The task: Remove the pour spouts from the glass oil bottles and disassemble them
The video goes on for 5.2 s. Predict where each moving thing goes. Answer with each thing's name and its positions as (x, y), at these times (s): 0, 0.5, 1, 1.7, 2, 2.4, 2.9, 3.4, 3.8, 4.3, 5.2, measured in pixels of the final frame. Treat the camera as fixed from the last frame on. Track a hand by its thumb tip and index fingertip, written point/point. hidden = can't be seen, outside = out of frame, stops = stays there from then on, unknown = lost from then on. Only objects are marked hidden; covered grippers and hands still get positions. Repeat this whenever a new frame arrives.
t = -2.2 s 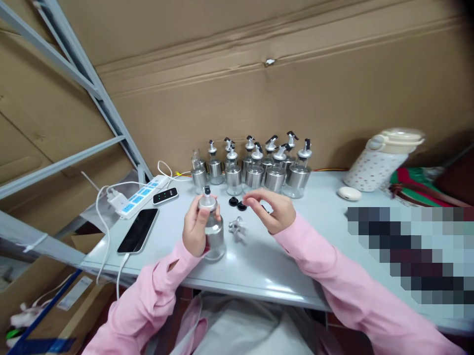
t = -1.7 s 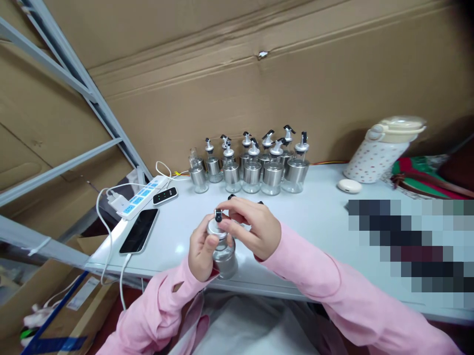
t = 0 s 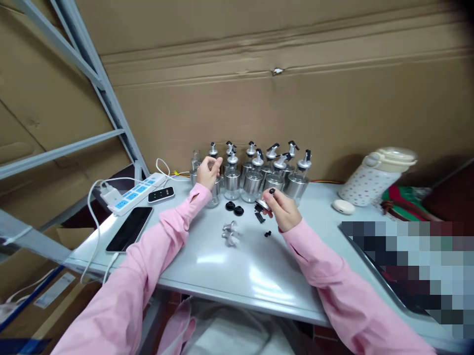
glass oil bottle with steel sleeve: (213, 192) (219, 184) (215, 181) stops
silver pour spout: (265, 202) (259, 208) (249, 227) (250, 216) (239, 221) (237, 221) (241, 229) (231, 222) (233, 225) stops
black spout lever: (271, 191) (263, 196) (248, 214) (257, 208) (243, 211) (241, 214) (246, 220) (269, 207) (273, 220) (271, 219) (263, 218)
black rubber stopper: (259, 207) (256, 215) (249, 235) (246, 220) (235, 225) (233, 226) (237, 236) hidden hidden hidden hidden
left hand: (222, 158)/(218, 165) (221, 156)/(217, 157) (231, 222)/(233, 206) (244, 249)/(242, 225) (249, 230)/(241, 220) (240, 229)/(235, 234) (242, 232)/(239, 243) (233, 233)/(230, 226) (236, 239)/(233, 227) (235, 237)/(233, 225) (239, 239)/(235, 228)
right hand: (264, 193)/(264, 203) (257, 198)/(256, 209) (243, 219)/(241, 229) (247, 211)/(255, 215) (240, 221)/(240, 209) (241, 224)/(236, 210) (245, 230)/(241, 218) (270, 198)/(280, 209) (271, 209)/(278, 215) (275, 224)/(266, 218) (258, 222)/(257, 222)

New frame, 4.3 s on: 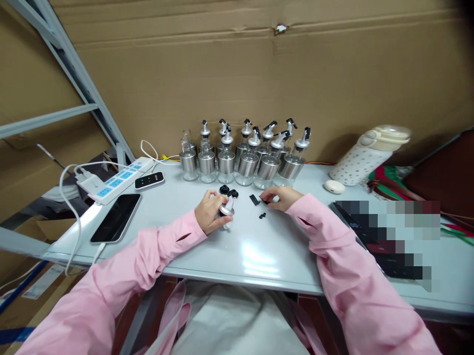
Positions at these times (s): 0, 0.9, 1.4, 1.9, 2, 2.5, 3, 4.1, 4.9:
black spout lever: (264, 201) (257, 200) (257, 201) (256, 202) (255, 202) hidden hidden (256, 199) (256, 199)
right hand: (268, 205)/(259, 200) (252, 205)/(250, 204) (256, 206)/(252, 204) (260, 205)/(252, 203) (257, 206)/(252, 203) (235, 212)/(238, 204) (243, 204)/(239, 209) (271, 202)/(270, 204) (268, 221)/(261, 214)

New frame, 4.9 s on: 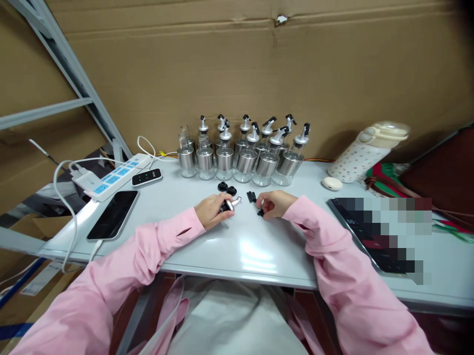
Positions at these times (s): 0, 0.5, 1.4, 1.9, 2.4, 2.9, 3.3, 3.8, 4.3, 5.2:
silver pour spout: (233, 204) (231, 203) (231, 197) (242, 186) (237, 200) (237, 208) (235, 207) (232, 206) (233, 208) (224, 199)
black rubber stopper: (225, 206) (224, 206) (231, 204) (249, 189) (244, 200) hidden hidden hidden hidden (231, 198)
left hand: (233, 213)/(232, 201) (232, 213)/(232, 202) (231, 206)/(227, 198) (230, 204)/(237, 191) (232, 207)/(231, 198) (241, 221)/(228, 209) (239, 219)/(220, 210) (235, 218)/(216, 209) (238, 216)/(220, 210) (224, 188)/(209, 208)
right hand: (266, 218)/(259, 210) (261, 216)/(257, 208) (231, 211)/(231, 196) (247, 190)/(245, 180) (243, 190)/(243, 203) (237, 192)/(248, 213) (236, 193)/(243, 211) (235, 194)/(243, 211) (235, 197)/(245, 216) (230, 206)/(229, 201)

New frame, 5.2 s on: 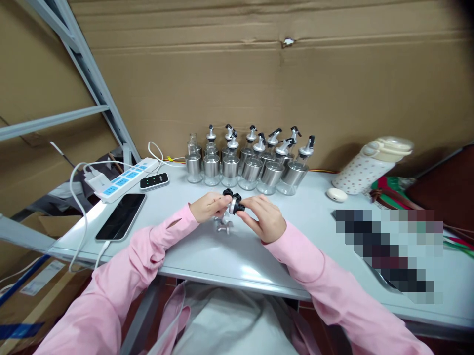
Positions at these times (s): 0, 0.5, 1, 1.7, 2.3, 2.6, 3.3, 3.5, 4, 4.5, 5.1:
silver pour spout: (231, 205) (209, 186) (230, 211) hidden hidden hidden hidden hidden hidden hidden hidden
black rubber stopper: (238, 205) (251, 199) (262, 185) (240, 188) (237, 190) (232, 191) (230, 191) (230, 190) (230, 189) (230, 196) (230, 196)
black rubber stopper: (237, 197) (237, 197) (237, 197) (237, 197) (235, 198) (232, 199) (226, 198) (226, 197) (225, 196) (225, 196) (223, 199)
glass oil bottle with steel sleeve: (230, 168) (230, 168) (230, 168) (230, 168) (230, 168) (230, 168) (230, 168) (230, 168) (230, 168) (228, 169) (223, 174)
silver pour spout with black lever: (233, 143) (233, 143) (233, 143) (233, 143) (233, 143) (233, 143) (233, 143) (233, 143) (233, 143) (232, 142) (225, 148)
left hand: (233, 195)/(216, 214) (215, 175)/(208, 200) (227, 207)/(233, 208) (239, 240)/(239, 221) (225, 195)/(231, 197) (222, 194)/(227, 194) (219, 200)/(223, 198) (218, 201)/(223, 201) (218, 202)/(224, 200) (217, 200)/(223, 194) (227, 205)/(231, 190)
right hand: (238, 213)/(237, 208) (256, 204)/(252, 193) (269, 192)/(261, 179) (249, 194)/(237, 186) (239, 202)/(234, 193) (236, 204)/(229, 195) (234, 208)/(226, 203) (233, 208)/(227, 202) (234, 204)/(229, 197) (225, 148)/(230, 139) (219, 156)/(223, 149)

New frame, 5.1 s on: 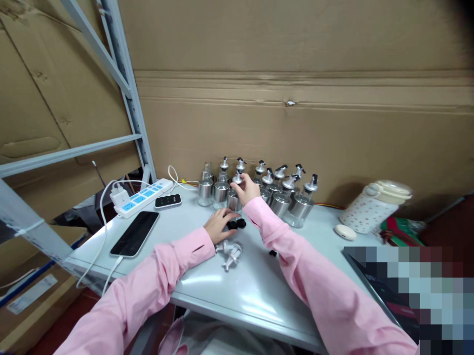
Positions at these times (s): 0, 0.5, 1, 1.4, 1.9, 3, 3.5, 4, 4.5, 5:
glass oil bottle with steel sleeve: (234, 200) (240, 200) (260, 199) (266, 234) hidden (251, 256) (254, 256) (252, 255) (250, 199) (240, 195)
silver pour spout with black lever: (238, 177) (244, 177) (288, 167) (280, 204) hidden (266, 216) (277, 212) (277, 256) (272, 189) (247, 180)
left hand: (236, 232)/(240, 216) (236, 229)/(242, 223) (238, 233)/(244, 221) (237, 227)/(244, 226) (244, 265)/(247, 246) (246, 278)/(241, 255) (245, 283)/(244, 256) (245, 283)/(246, 257) (247, 272)/(249, 256) (227, 220)/(226, 218)
right hand: (232, 184)/(236, 177) (239, 183)/(239, 176) (282, 172)/(277, 167) (278, 209)/(270, 204) unknown

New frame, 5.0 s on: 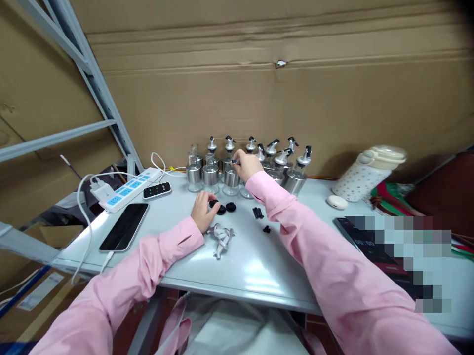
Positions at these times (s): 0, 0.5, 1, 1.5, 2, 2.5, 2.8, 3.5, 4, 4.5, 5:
silver pour spout with black lever: (237, 161) (241, 185) (323, 175) (307, 181) (285, 186) (284, 186) (279, 191) (246, 212) (239, 221) (236, 228) (243, 243)
left hand: (218, 204)/(217, 202) (217, 201)/(215, 193) (210, 186)/(185, 168) (211, 185)/(185, 166) (209, 184)/(185, 166) (209, 185)/(186, 166) (209, 184)/(186, 166) (240, 230)/(240, 215) (245, 229)/(237, 217) (245, 237)/(233, 232) (256, 255)/(234, 246)
right hand: (234, 163)/(234, 158) (231, 188)/(233, 192) (317, 167)/(317, 165) (307, 172)/(304, 174) (272, 189)/(269, 190) (273, 188)/(268, 186) (269, 193)/(265, 191) (236, 217)/(238, 205) (231, 228)/(229, 210) (228, 238)/(247, 226) (235, 244)/(251, 230)

